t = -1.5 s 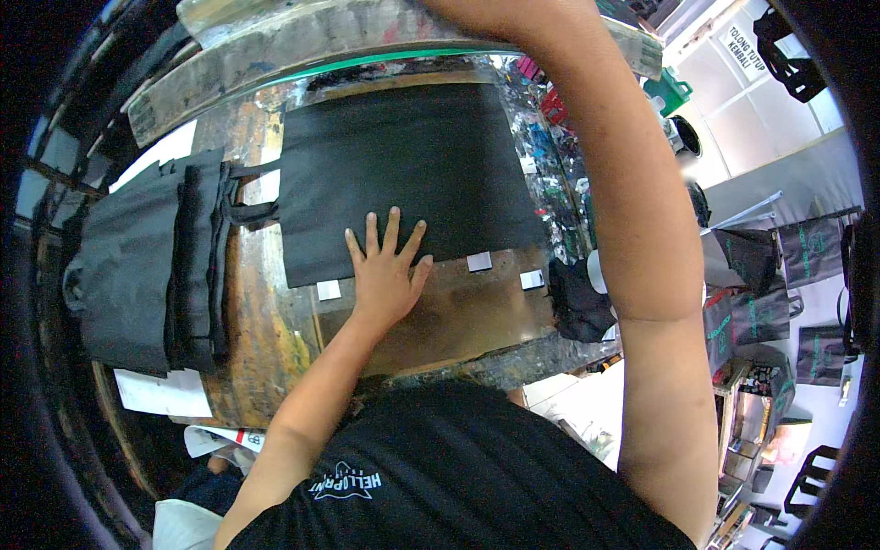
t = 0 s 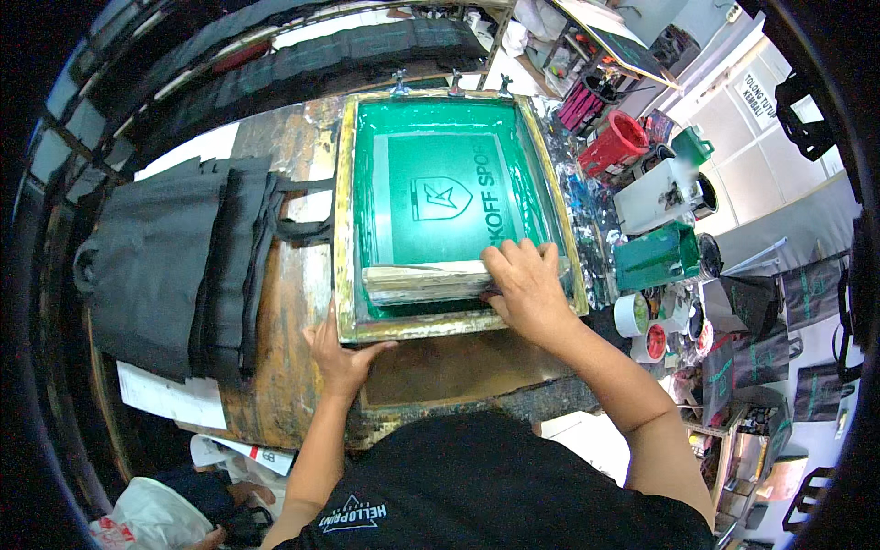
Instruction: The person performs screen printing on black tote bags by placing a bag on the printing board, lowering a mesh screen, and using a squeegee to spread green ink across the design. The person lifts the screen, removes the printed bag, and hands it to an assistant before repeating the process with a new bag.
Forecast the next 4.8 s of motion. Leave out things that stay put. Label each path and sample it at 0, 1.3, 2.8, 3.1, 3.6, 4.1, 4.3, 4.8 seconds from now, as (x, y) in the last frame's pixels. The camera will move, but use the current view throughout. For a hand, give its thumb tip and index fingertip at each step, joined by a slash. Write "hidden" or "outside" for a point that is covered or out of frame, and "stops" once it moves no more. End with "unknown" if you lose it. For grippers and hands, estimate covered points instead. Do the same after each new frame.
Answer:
wooden screen frame with green mesh: (447, 206) (455, 223) (457, 204) (449, 201) (479, 162) (486, 127) (479, 124) (480, 113)
wooden squeegee: (454, 279) (428, 109) (448, 297) (447, 293) (478, 206) (492, 54) (480, 48) (485, 41)
black tote bag: hidden hidden hidden hidden (464, 302) (454, 219) (455, 214) (238, 251)
left hand: (394, 347)/(332, 296) (429, 126)/(401, 83) (398, 334)/(344, 288) (386, 342)/(343, 304) (354, 270)/(281, 228) (359, 282)/(330, 250) (337, 249)/(334, 222) (99, 302)/(97, 273)
right hand: (495, 294)/(488, 259) (454, 109)/(445, 95) (477, 308)/(474, 281) (477, 306)/(472, 280) (477, 224)/(519, 183) (486, 40)/(528, 42) (471, 37)/(521, 41) (485, 25)/(530, 28)

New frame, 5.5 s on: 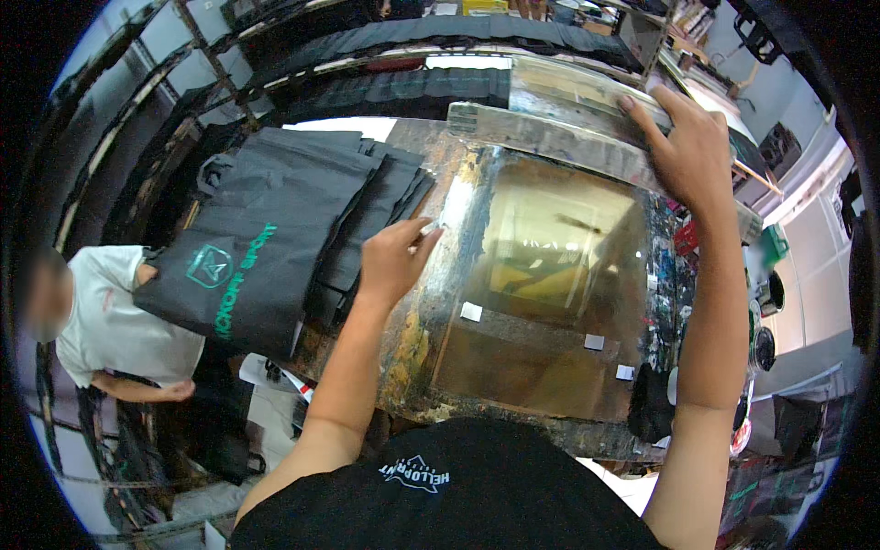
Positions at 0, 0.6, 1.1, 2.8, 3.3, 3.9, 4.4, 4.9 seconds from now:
wooden screen frame with green mesh: (577, 148) (577, 146) (570, 156) (582, 146) (557, 237) (553, 246) (549, 253) (555, 250)
wooden squeegee: (598, 96) (602, 89) (597, 103) (597, 123) (556, 268) (543, 280) (556, 166) (560, 161)
black tote bag: hidden (276, 199) (406, 237) (564, 259) hidden hidden hidden hidden
left hand: (438, 234)/(428, 222) (311, 228)/(304, 237) (491, 246)/(485, 247) (583, 315)/(578, 275) (475, 317)/(450, 271) (468, 346)/(435, 286) (461, 357)/(432, 301) (462, 334)/(436, 272)
right hand: (624, 104)/(651, 101) (619, 91)/(651, 99) (610, 98)/(639, 98) (623, 89)/(645, 103) (583, 293)/(593, 256) (570, 307)/(573, 272) (573, 187)/(576, 154) (577, 173)/(578, 147)

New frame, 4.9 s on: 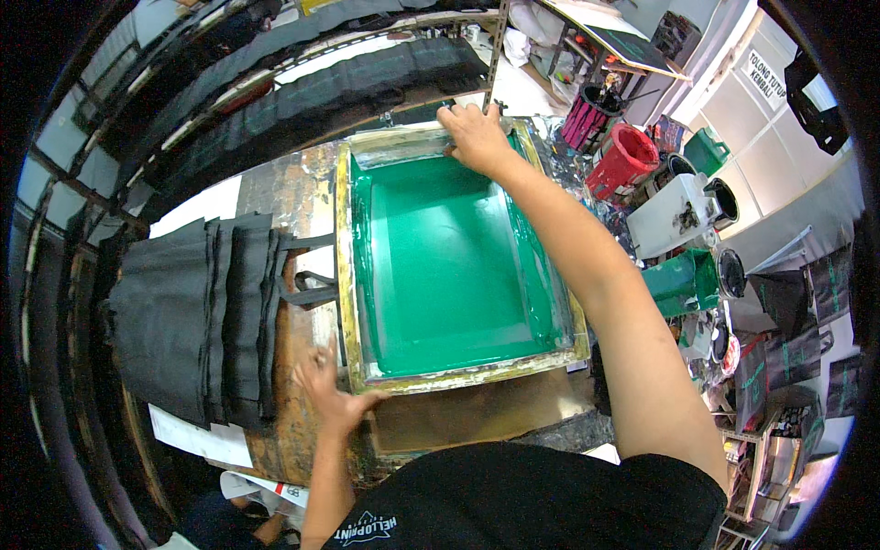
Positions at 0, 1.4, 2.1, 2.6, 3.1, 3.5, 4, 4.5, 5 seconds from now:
wooden screen frame with green mesh: (454, 258) (454, 258) (455, 248) (452, 243) (445, 221) (441, 193) (433, 176) (428, 170) (436, 154)
wooden squeegee: (429, 143) (461, 345) (458, 355) (458, 342) (433, 173) (436, 126) (423, 116) (405, 116) (399, 95)
black tote bag: hidden hidden hidden hidden (456, 354) (461, 293) (273, 346) (192, 380) (181, 498)
left hand: (390, 390)/(336, 339) (454, 359)/(413, 358) (391, 389)/(355, 362) (383, 383)/(341, 348) (371, 323)/(308, 292) (360, 314)/(345, 284) (156, 361)/(143, 332) (124, 442)/(112, 452) (233, 296)/(216, 289)
right hand: (454, 148)/(444, 119) (503, 347)/(493, 335) (482, 362)/(473, 340) (481, 357)/(479, 323) (423, 191)/(491, 154) (408, 129)/(480, 94) (404, 110)/(475, 79) (405, 102)/(480, 80) (436, 83)/(494, 47)

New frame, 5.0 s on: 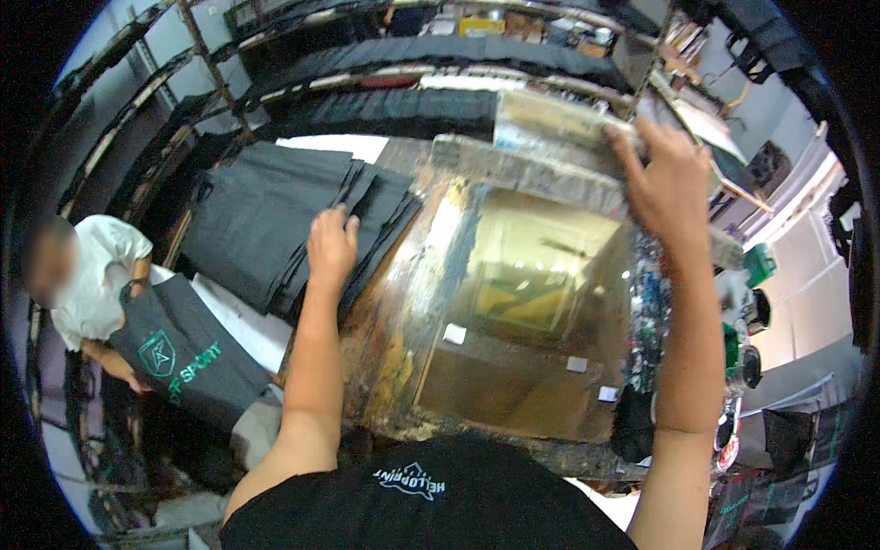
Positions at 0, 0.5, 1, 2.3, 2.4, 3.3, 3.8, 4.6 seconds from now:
wooden screen frame with green mesh: (571, 186) (563, 165) (574, 185) (572, 172) (582, 172) (574, 176) (576, 187) (585, 173)
wooden squeegee: (584, 132) (578, 115) (590, 138) (569, 143) (567, 142) (590, 133) (594, 141) (569, 136)
black tote bag: (261, 220) (274, 219) (384, 253) (518, 268) (525, 270) (532, 267) (370, 234) (299, 224)
left hand: (355, 220)/(341, 208) (323, 230)/(315, 240) (471, 258)/(462, 258) (633, 283)/(627, 277) (626, 302)/(621, 282) (447, 257)/(438, 260) (242, 203)/(239, 208) (565, 396)/(574, 335)
right hand: (610, 134)/(639, 129) (610, 113)/(635, 109) (606, 119)/(639, 143) (605, 103)/(634, 135) (609, 106)/(637, 139) (602, 130)/(630, 124) (602, 133)/(631, 126) (598, 97)/(633, 128)

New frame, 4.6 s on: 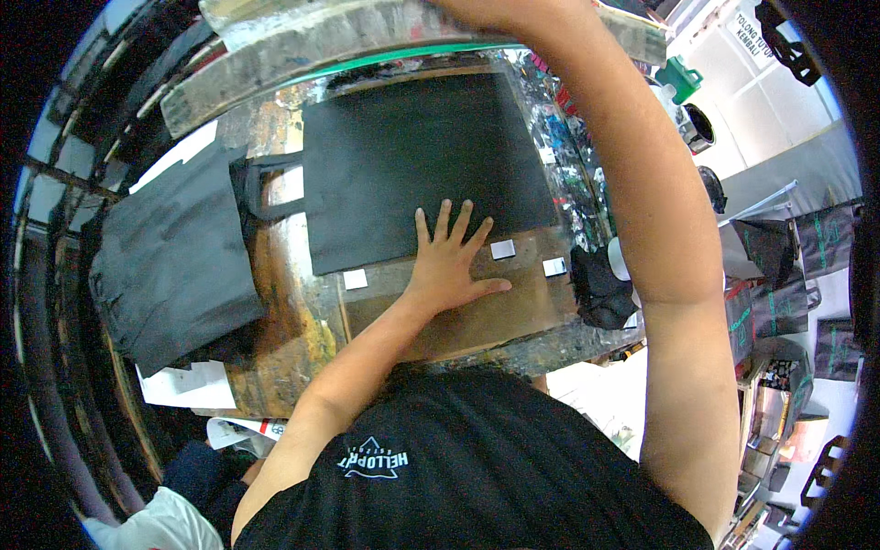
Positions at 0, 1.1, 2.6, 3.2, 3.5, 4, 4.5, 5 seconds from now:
wooden screen frame with green mesh: (399, 39) (420, 154) (423, 170) stops
wooden squeegee: (337, 7) (421, 195) (395, 67) (389, 68) (399, 84) (417, 170) (431, 235) (438, 263)
left hand: (507, 287)/(487, 217) (369, 289)/(311, 251) (379, 315)/(319, 268) (386, 80)/(355, 63) (393, 91)/(360, 89) (413, 183)/(373, 180) (424, 258)/(390, 240) (365, 306)/(318, 280)
right hand: outside (464, 208)/(448, 170) (417, 78)/(405, 47) (412, 69)/(403, 58) (422, 81)/(412, 71) (446, 168)/(434, 157) (467, 237)/(453, 218) (455, 278)/(456, 250)

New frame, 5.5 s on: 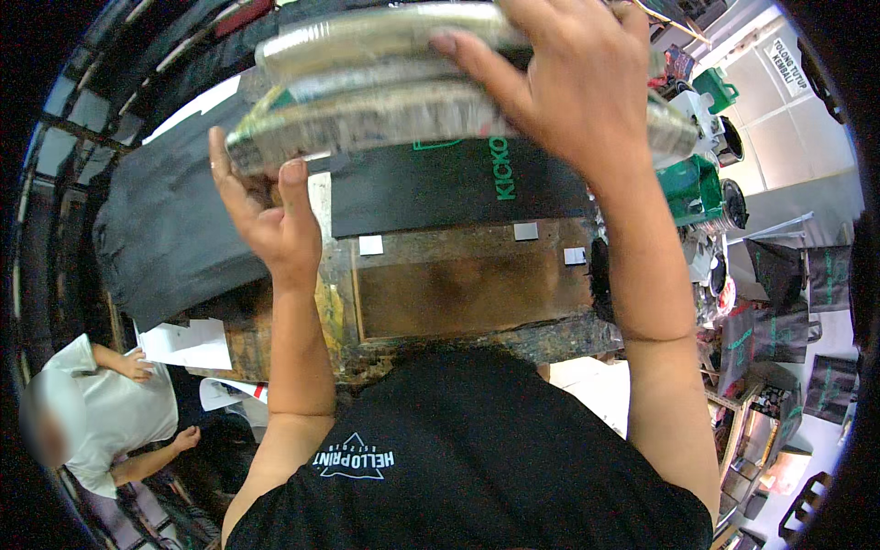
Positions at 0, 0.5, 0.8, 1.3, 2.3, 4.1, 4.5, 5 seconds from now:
wooden screen frame with green mesh: (454, 117) (456, 4) (454, 0) (444, 1) (431, 3) (461, 7) (454, 7) (463, 83)
wooden squeegee: (433, 39) outside outside outside outside outside outside (450, 8)
black tote bag: (179, 227) (179, 227) (179, 227) (180, 224) (183, 218) (457, 141) (460, 145) (455, 172)
black tote bag: (461, 186) (463, 134) (462, 124) (246, 217) (168, 446) hidden hidden hidden
left hand: (301, 152)/(227, 129) (357, 220)/(329, 184) (316, 168)/(304, 130) (113, 266)/(98, 254) (257, 286)/(233, 244) (529, 285)/(514, 214) (529, 290)/(512, 217) (369, 165)/(304, 118)
right hand: (449, 45)/outside outside outside outside outside outside outside (450, 18)/(512, 1)

